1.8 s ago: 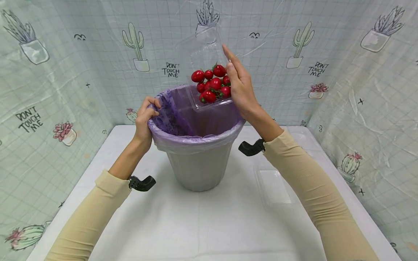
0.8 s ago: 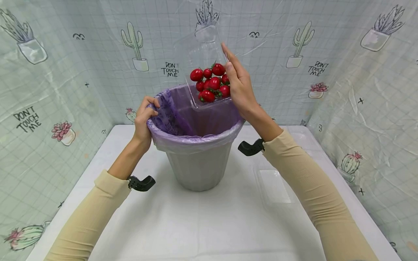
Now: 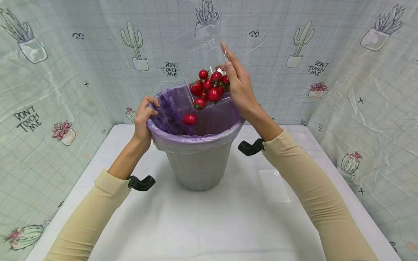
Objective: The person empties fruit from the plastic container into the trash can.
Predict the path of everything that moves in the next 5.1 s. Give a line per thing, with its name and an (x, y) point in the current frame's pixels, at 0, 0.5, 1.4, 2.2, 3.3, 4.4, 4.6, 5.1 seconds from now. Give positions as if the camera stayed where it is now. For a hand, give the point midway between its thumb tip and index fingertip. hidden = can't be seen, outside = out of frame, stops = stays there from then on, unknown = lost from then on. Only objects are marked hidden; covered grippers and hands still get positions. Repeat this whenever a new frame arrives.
bunch of red cherry tomatoes: (209, 88) (209, 89) (209, 87) (209, 86) (208, 86) (208, 86) (203, 95) (195, 125)

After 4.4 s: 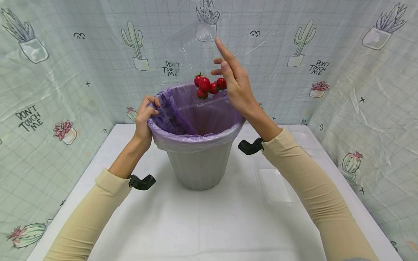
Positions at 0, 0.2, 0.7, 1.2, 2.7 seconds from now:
clear plastic container: (195, 63) (195, 63) (195, 62) (208, 56) (263, 142)
bunch of red cherry tomatoes: (208, 86) (203, 94) (196, 124) hidden hidden
right hand: (218, 51) (218, 51) (219, 51) (237, 43) (275, 132)

